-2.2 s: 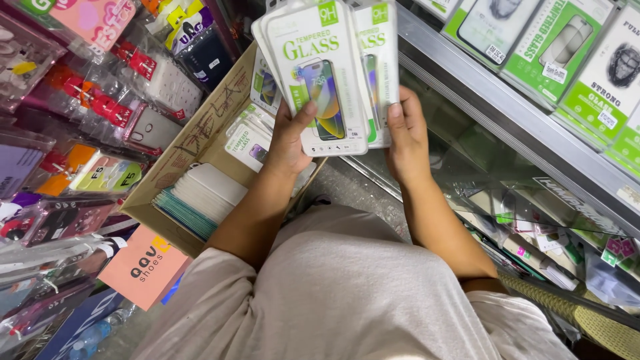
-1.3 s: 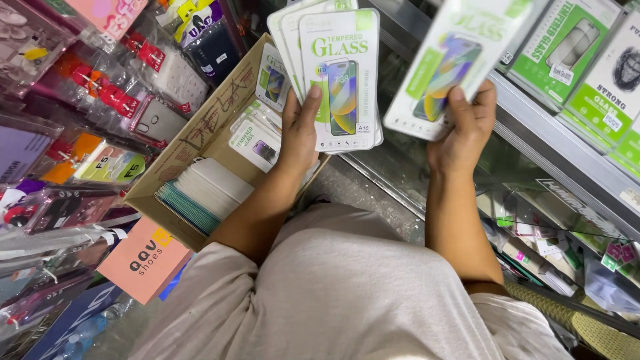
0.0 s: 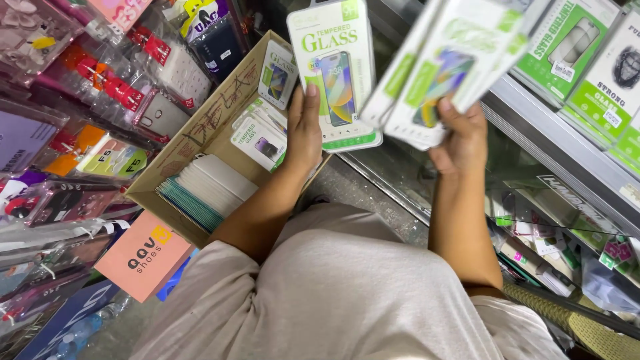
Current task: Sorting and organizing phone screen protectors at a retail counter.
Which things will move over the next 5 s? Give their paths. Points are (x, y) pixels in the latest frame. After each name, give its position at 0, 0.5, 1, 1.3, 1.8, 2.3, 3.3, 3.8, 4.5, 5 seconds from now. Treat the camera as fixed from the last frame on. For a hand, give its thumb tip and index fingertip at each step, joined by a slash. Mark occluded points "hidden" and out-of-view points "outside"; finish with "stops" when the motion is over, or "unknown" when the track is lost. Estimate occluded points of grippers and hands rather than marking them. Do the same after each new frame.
stack of white-and-green tempered glass packs: (445, 72) (377, 94) (294, 154) (244, 168) (220, 180) (206, 185) stops
stack of white tempered glass packs: (218, 184) (218, 184) (218, 184) (218, 184) (218, 184) (216, 189) (210, 189) (223, 189) (265, 121) (338, 107)
left hand: (312, 88)/(325, 74) (320, 105)/(306, 72) (289, 167)/(269, 152) (243, 199)/(216, 195) (243, 205)/(206, 200) (239, 210)/(212, 190) (234, 211)/(201, 185) (234, 208)/(208, 198) (260, 158)/(270, 125) (318, 144)/(317, 109)
right hand: (438, 104)/(440, 85) (386, 115)/(395, 88) (329, 152)/(328, 133) (281, 162)/(281, 138) (245, 181)/(241, 148) (235, 203)/(228, 177) (230, 206)/(226, 172) (233, 209)/(223, 165) (283, 143)/(286, 87) (364, 134)/(381, 113)

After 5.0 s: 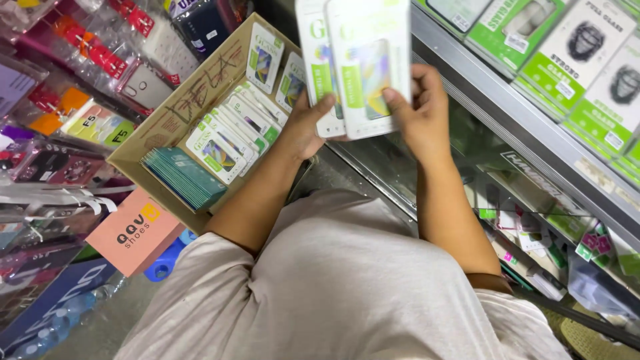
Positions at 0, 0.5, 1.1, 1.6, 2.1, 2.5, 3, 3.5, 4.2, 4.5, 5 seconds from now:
stack of white tempered glass packs: (358, 66) (344, 65) (324, 86) (350, 99) (360, 95) (337, 87) (342, 84) (367, 92) (367, 97) (371, 91) (415, 86)
left hand: (338, 100)/(336, 69) (337, 92)/(344, 70) (326, 113)/(331, 92) (348, 124)/(343, 96) (338, 114)/(332, 92) (332, 112)/(327, 93) (334, 111)/(327, 87) (352, 121)/(339, 90) (355, 126)/(355, 109) (365, 129)/(362, 108) (413, 124)/(409, 100)
right hand: (384, 91)/(401, 71) (469, 88)/(485, 75) (427, 114)/(441, 99) (390, 121)/(397, 107) (394, 116)/(403, 100) (455, 98)/(476, 86) (464, 97)/(484, 85) (388, 121)/(400, 110) (413, 118)/(437, 85) (423, 133)/(470, 95) (479, 150)/(519, 121)

